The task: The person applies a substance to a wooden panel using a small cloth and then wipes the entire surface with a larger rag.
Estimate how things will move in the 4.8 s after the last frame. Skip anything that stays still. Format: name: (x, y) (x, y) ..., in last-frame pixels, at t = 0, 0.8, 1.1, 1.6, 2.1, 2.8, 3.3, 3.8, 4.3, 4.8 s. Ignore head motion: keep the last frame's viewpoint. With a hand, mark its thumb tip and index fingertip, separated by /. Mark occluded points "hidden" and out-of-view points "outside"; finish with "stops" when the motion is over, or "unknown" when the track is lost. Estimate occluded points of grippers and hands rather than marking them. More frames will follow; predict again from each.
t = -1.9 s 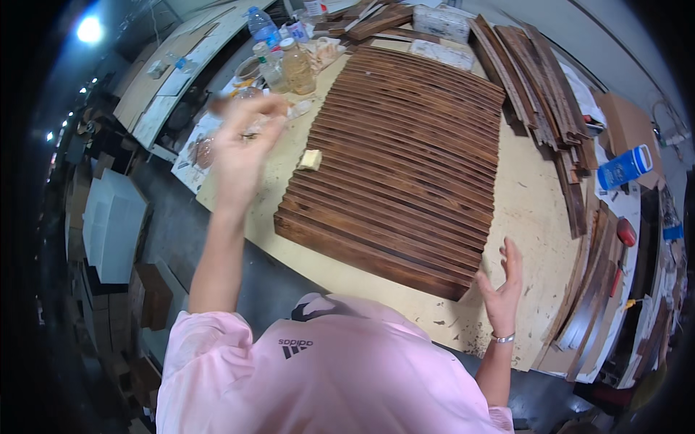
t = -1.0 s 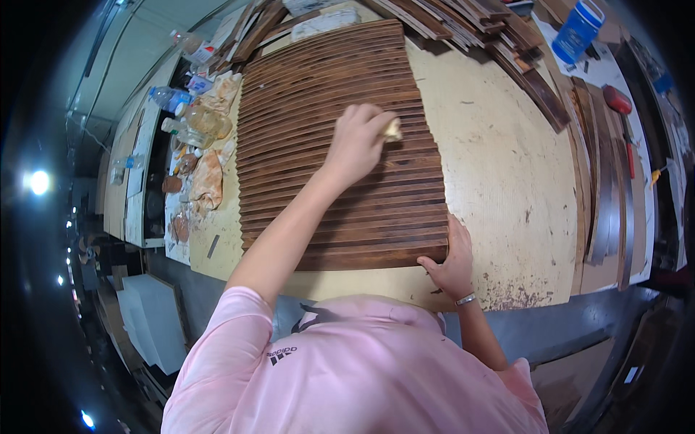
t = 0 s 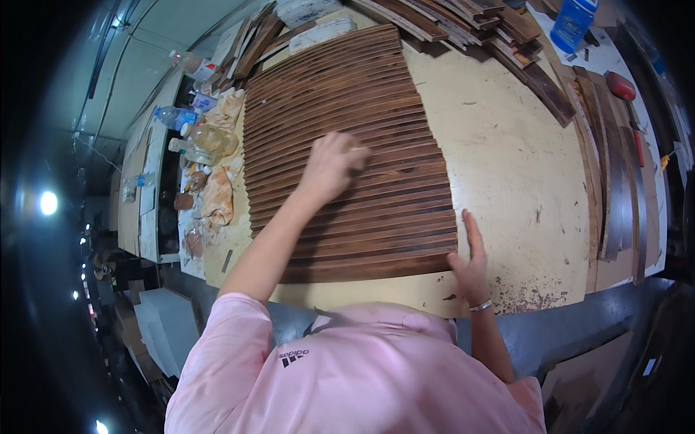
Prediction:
small folded yellow cloth: (359, 155) (382, 171) (329, 173) (230, 216) (411, 176) (279, 195) (253, 203) (427, 209) (238, 249) (276, 231)
left hand: (342, 161)/(365, 155) (362, 176)/(383, 166) (317, 179)/(333, 165) (225, 219)/(229, 208) (393, 179)/(410, 166) (265, 200)/(274, 187) (244, 210)/(251, 195) (411, 215)/(426, 208) (235, 256)/(235, 243) (271, 240)/(268, 224)
right hand: (441, 254)/(469, 214) (441, 174)/(443, 151) (442, 174)/(442, 152) (441, 172)/(440, 150) (451, 187)/(446, 166) (432, 269)/(461, 209) (426, 262)/(454, 204) (424, 256)/(452, 202) (429, 255)/(451, 204) (436, 248)/(460, 201)

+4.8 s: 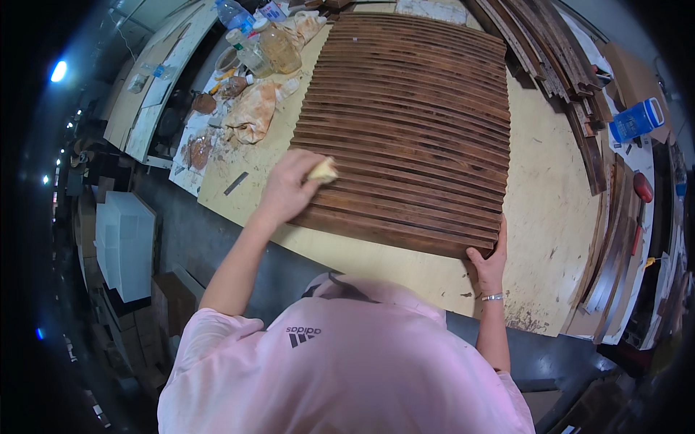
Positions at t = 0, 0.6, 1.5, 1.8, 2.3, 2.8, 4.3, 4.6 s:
small folded yellow cloth: (324, 170) (294, 181) (492, 83) (461, 77) (461, 51) (387, 35) (476, 63) (482, 76)
left hand: (318, 178)/(324, 160) (282, 185)/(299, 171) (484, 79)/(496, 75) (457, 76)/(466, 73) (452, 51)/(463, 43) (381, 35)/(389, 28) (475, 61)/(480, 58) (482, 74)/(485, 72)
right hand: (468, 247)/(501, 215) (478, 243)/(500, 219) (499, 126)/(502, 108) (499, 126)/(503, 110) (501, 126)/(504, 112) stops

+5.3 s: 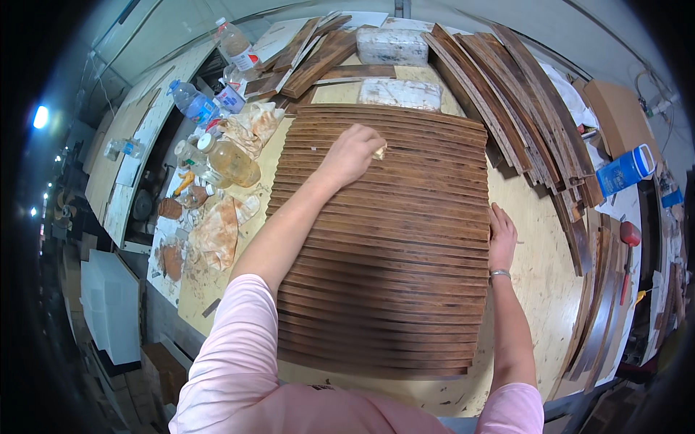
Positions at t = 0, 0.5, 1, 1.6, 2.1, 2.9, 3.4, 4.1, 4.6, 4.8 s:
small folded yellow cloth: (379, 152) (374, 138) (394, 149) (360, 175) (338, 182) (281, 189) (348, 201) (325, 189) (480, 219) (433, 215)
left hand: (370, 151)/(384, 143) (366, 137)/(376, 129) (390, 146)/(400, 143) (352, 174)/(368, 166) (331, 181)/(342, 173) (276, 192)/(284, 182) (339, 199)/(354, 194) (316, 187)/(332, 182) (471, 214)/(484, 212) (418, 207)/(433, 201)

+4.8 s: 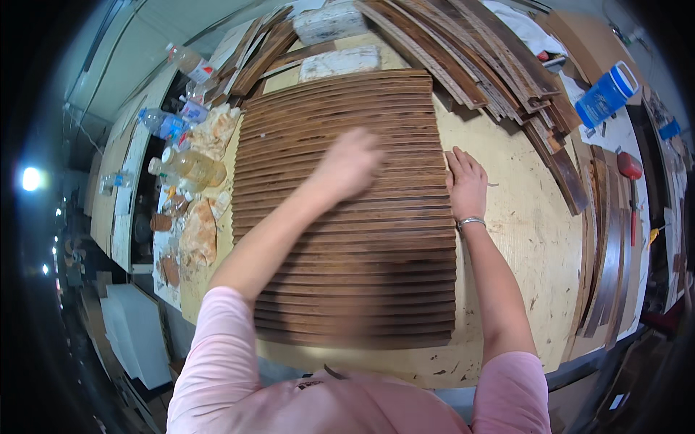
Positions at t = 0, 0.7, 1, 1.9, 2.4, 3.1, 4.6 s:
small folded yellow cloth: (380, 171) (226, 199) (286, 191) (267, 220) (284, 199) (279, 196) (390, 77)
left hand: (367, 167)/(381, 158) (230, 201)/(235, 188) (277, 195)/(289, 180) (263, 230)/(263, 210) (277, 210)/(280, 188) (274, 206)/(275, 184) (377, 80)/(388, 74)
right hand: (450, 173)/(450, 154) (448, 172)/(447, 152) (451, 170)/(450, 151) (438, 89)/(428, 90) (431, 72)/(422, 81) (430, 88)/(427, 92) (431, 106)/(425, 100)

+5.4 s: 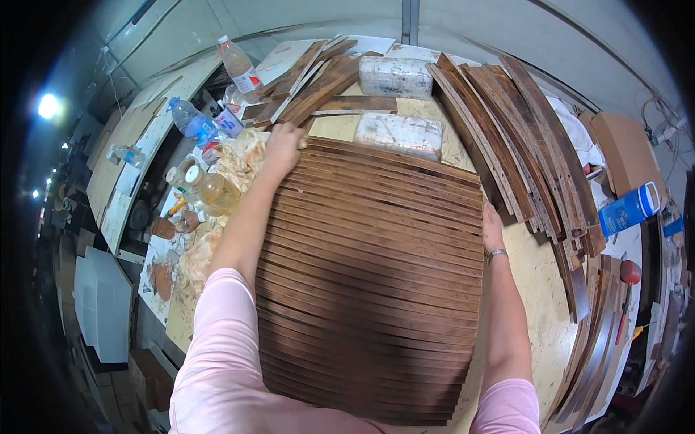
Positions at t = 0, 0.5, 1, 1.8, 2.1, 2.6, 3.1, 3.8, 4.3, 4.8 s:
small folded yellow cloth: (301, 141) (477, 196) (471, 189) (330, 152) (320, 150) (279, 143) (276, 154) (472, 206) (388, 162) (472, 185)
left hand: (296, 145)/(307, 135) (465, 191)/(477, 187) (455, 181)/(471, 180) (320, 156)/(337, 149) (302, 149)/(317, 141) (274, 148)/(286, 137) (270, 160)/(282, 148) (453, 200)/(469, 197) (370, 161)/(390, 155) (453, 177)/(468, 174)
right hand: (482, 203)/(477, 196) (475, 230)/(476, 211) (472, 229)/(473, 210) (477, 226)/(477, 209) (481, 229)/(481, 209) (486, 228)/(482, 209) (486, 228)/(482, 210) (477, 227)/(477, 211) (475, 227)/(475, 210) (470, 229)/(473, 209)

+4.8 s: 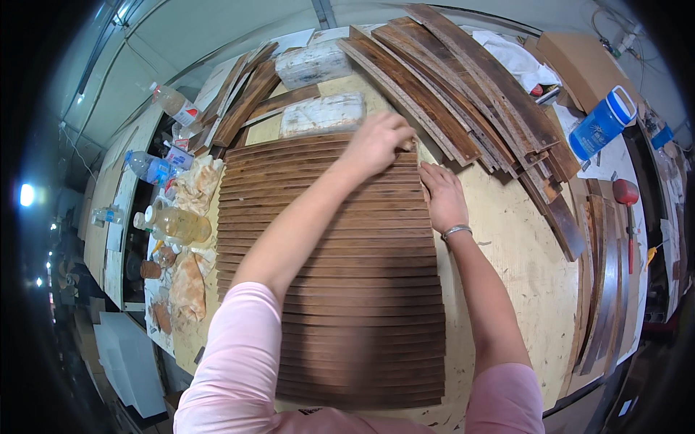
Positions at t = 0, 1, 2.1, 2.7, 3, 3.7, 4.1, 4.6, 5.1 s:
small folded yellow cloth: (409, 142) (402, 160) (248, 174) (222, 189) (300, 182) (219, 202) (234, 173) (220, 168) (174, 305)
left hand: (386, 140)/(402, 133) (380, 157)/(398, 151) (231, 182)/(242, 167) (219, 194)/(229, 179) (277, 181)/(295, 172) (212, 204)/(222, 189) (227, 178)/(235, 163) (217, 176)/(218, 161) (177, 307)/(172, 305)
right hand: (425, 189)/(422, 167) (426, 189)/(424, 168) (438, 184)/(431, 165) (442, 183)/(432, 163) (443, 182)/(435, 164) (442, 181)/(432, 164) (441, 182)/(432, 164) (438, 184)/(431, 165) (449, 175)/(445, 163)

